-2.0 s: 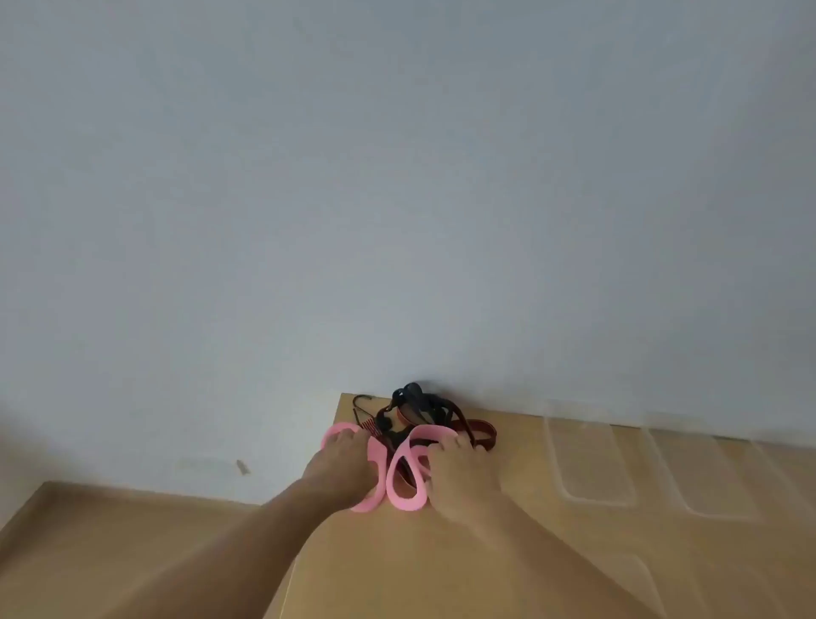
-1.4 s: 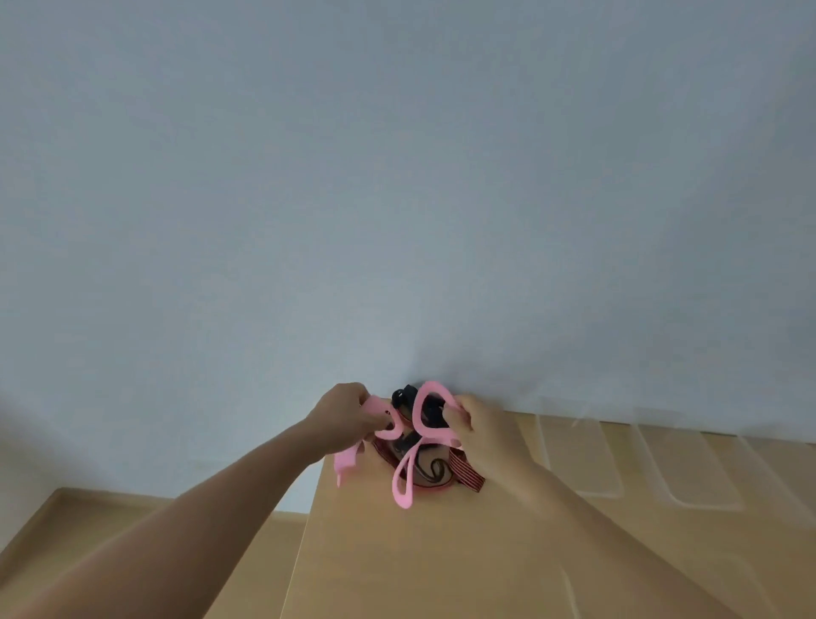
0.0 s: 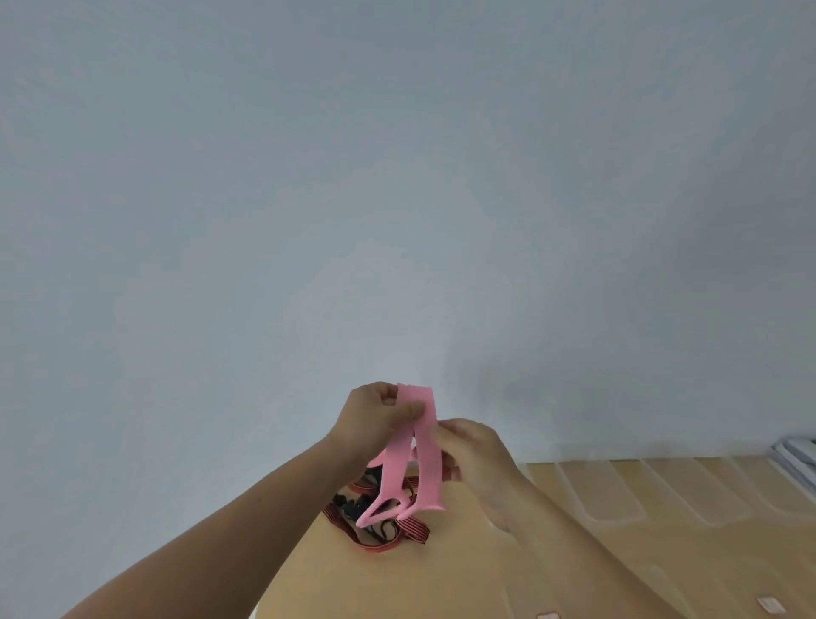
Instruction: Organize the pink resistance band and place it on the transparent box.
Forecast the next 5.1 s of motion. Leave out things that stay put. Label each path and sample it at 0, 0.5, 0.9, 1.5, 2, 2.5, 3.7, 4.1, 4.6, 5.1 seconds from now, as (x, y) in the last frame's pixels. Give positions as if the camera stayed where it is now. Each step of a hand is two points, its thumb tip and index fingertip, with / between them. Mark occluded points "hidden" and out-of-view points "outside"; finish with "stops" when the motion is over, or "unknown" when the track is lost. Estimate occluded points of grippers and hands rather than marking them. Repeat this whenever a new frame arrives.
pink resistance band: (395, 457) (401, 473) (409, 448) (442, 474) (503, 519) outside (538, 598) stops
pink resistance band: (427, 459) (446, 460) (449, 465) (456, 468) (513, 520) outside (556, 596) stops
black band with hooks: (361, 503) (361, 503) (361, 503) (361, 503) (361, 503) (361, 503) (361, 503) (370, 486) (389, 414) (392, 399)
left hand: (420, 406)/(415, 406) (409, 431)/(416, 436) (411, 393)/(404, 412) (445, 412)/(465, 424) (516, 464)/(519, 454) (541, 585)/(531, 575) (374, 496)/(384, 497) (338, 478)/(339, 456) (379, 432)/(373, 411) (363, 412)/(366, 415)
right hand: (428, 430)/(419, 437) (437, 425)/(436, 416) (452, 413)/(452, 424) (454, 403)/(459, 416) (521, 552)/(528, 532) outside (438, 502)/(433, 500) (373, 488)/(389, 475) (389, 400)/(381, 395) (407, 417)/(417, 415)

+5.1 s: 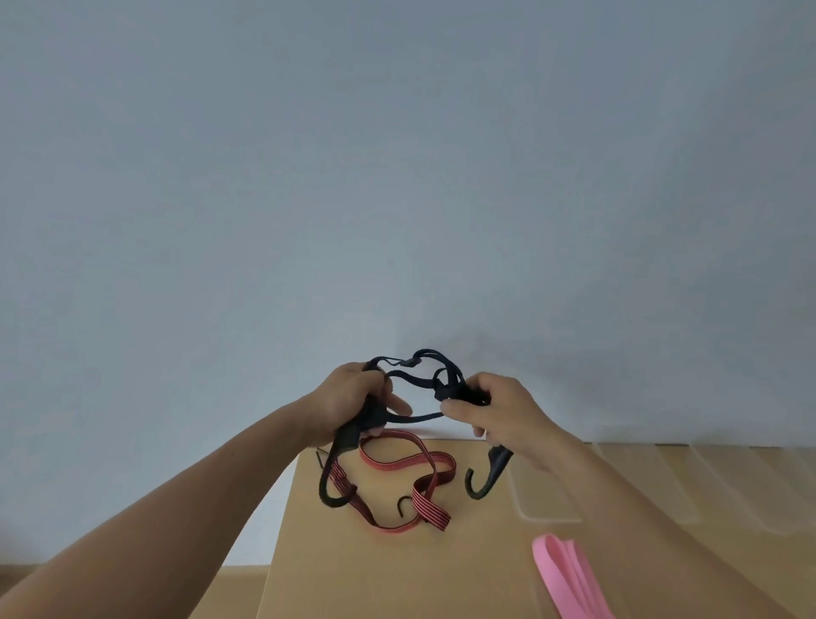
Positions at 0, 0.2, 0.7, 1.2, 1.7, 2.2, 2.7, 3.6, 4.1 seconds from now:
black band with hooks: (421, 376) (433, 400) (419, 425) (328, 435) (338, 438) (356, 324) (634, 377) hidden outside
red striped band with hooks: (408, 482) (408, 482) (408, 482) (402, 478) (409, 477) (416, 395) (616, 445) outside outside
left hand: (386, 392)/(390, 395) (413, 459)/(393, 449) (442, 419)/(436, 443) (357, 462)/(343, 453) (367, 472)/(357, 468) (423, 352)/(410, 362) (602, 380)/(579, 372) outside outside
right hand: (441, 404)/(451, 399) (466, 402)/(478, 391) (430, 386)/(418, 409) (413, 445)/(418, 448) (419, 491)/(428, 481) (408, 371)/(430, 379) (620, 399)/(610, 404) outside outside

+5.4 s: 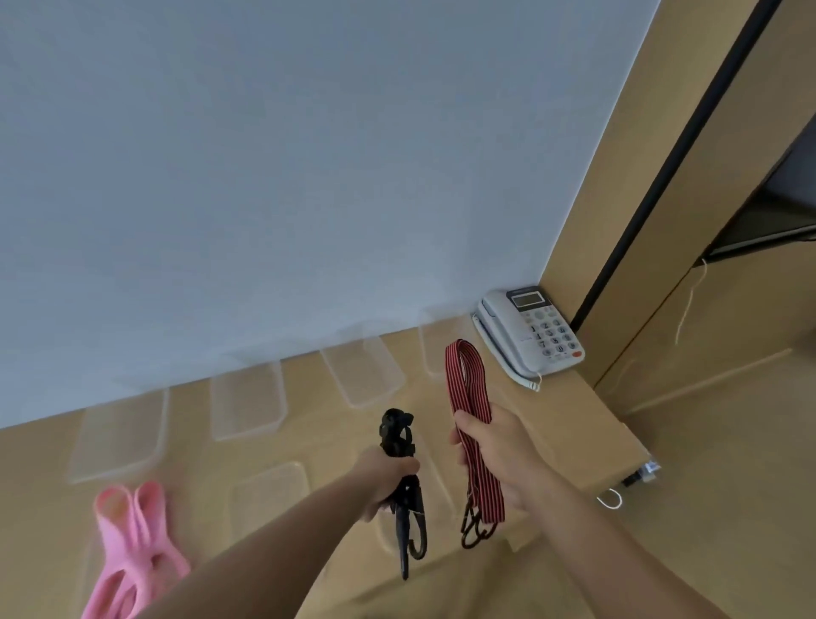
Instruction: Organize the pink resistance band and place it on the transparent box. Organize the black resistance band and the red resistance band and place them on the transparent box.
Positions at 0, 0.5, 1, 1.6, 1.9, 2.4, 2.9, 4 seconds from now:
black band with hooks: (402, 479) (412, 421) (535, 369) (535, 369) (535, 369) (535, 369) hidden hidden
red striped band with hooks: (476, 434) (504, 406) (521, 396) (511, 379) (528, 388) hidden hidden hidden
left hand: (417, 470)/(407, 473) (417, 445)/(390, 442) (455, 399)/(437, 382) (454, 420)/(434, 403) (391, 478)/(356, 445) unknown
right hand: (457, 417)/(455, 426) (490, 393)/(487, 401) (501, 389)/(502, 393) (505, 412)/(512, 378) (456, 419)/(454, 401) outside unknown

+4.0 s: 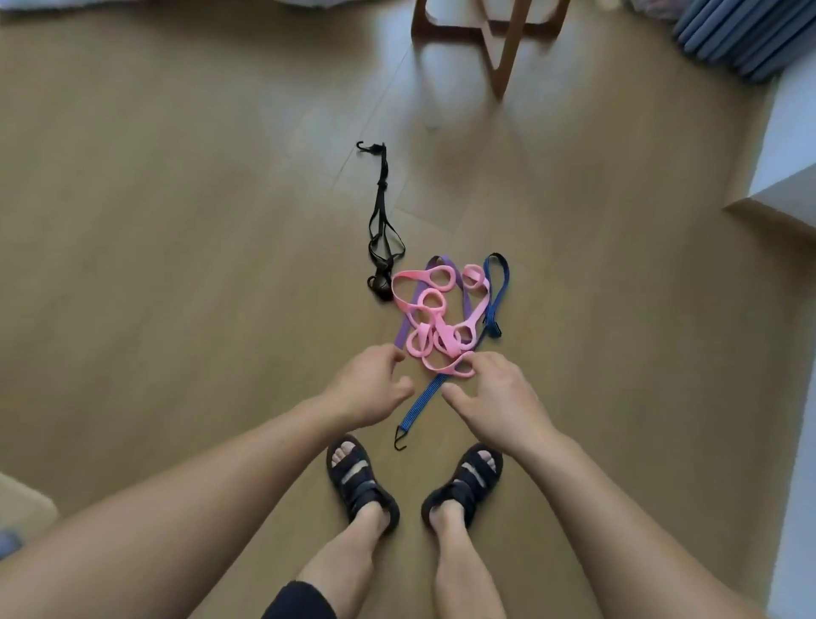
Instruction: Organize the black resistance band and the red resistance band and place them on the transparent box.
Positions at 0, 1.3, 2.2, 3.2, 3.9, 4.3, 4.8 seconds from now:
pink resistance band: (425, 327) (416, 317) (502, 262) hidden hidden hidden hidden
pink resistance band: (447, 348) (437, 339) (550, 256) hidden hidden hidden hidden
left hand: (410, 375)/(402, 350) (409, 308)/(415, 308) (518, 257)/(511, 229) unknown
right hand: (444, 381)/(458, 357) (438, 323)/(447, 323) (553, 267)/(556, 237) unknown

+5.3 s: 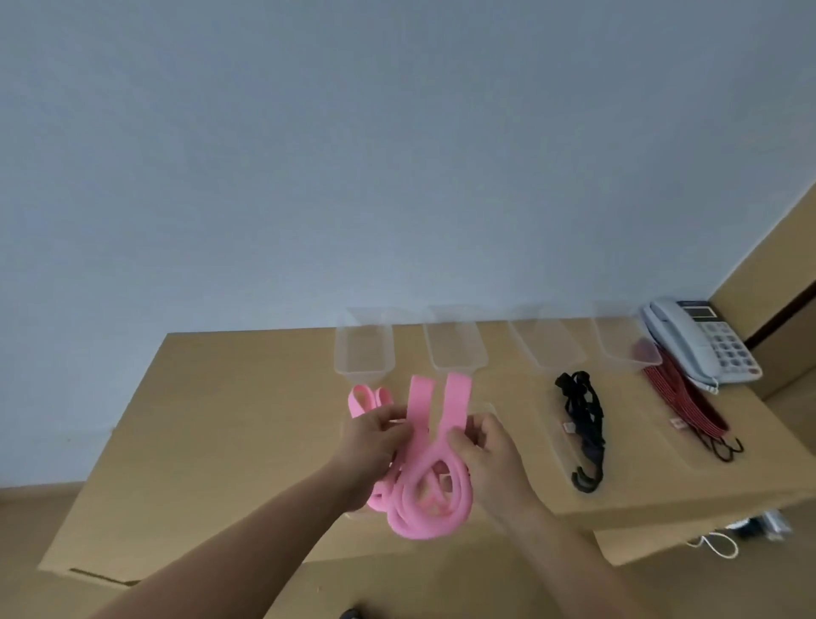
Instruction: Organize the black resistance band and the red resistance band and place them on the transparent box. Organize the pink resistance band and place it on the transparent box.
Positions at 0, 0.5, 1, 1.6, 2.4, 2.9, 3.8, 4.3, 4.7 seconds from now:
pink resistance band: (414, 453) (390, 446) (392, 448) (396, 439) hidden hidden hidden hidden hidden
pink resistance band: (447, 453) (473, 444) (466, 445) (468, 452) hidden hidden hidden hidden hidden
left hand: (406, 437)/(423, 422) (381, 420)/(387, 416) (395, 449)/(391, 434) (382, 446)/(375, 422) outside unknown
right hand: (451, 434)/(455, 436) (471, 418)/(469, 419) (468, 426)/(472, 417) (450, 439)/(449, 421) outside unknown

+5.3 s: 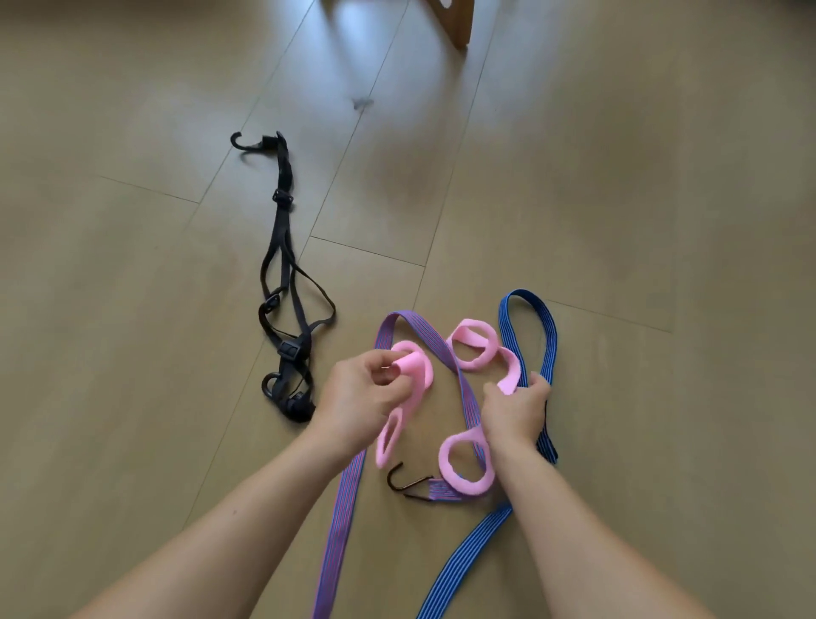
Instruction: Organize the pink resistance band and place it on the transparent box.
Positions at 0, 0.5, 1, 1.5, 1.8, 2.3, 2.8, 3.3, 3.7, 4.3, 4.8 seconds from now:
pink resistance band: (405, 389) (504, 75) hidden hidden hidden hidden hidden hidden hidden hidden hidden
right hand: (493, 391)/(514, 377) (792, 98)/(766, 176) unknown

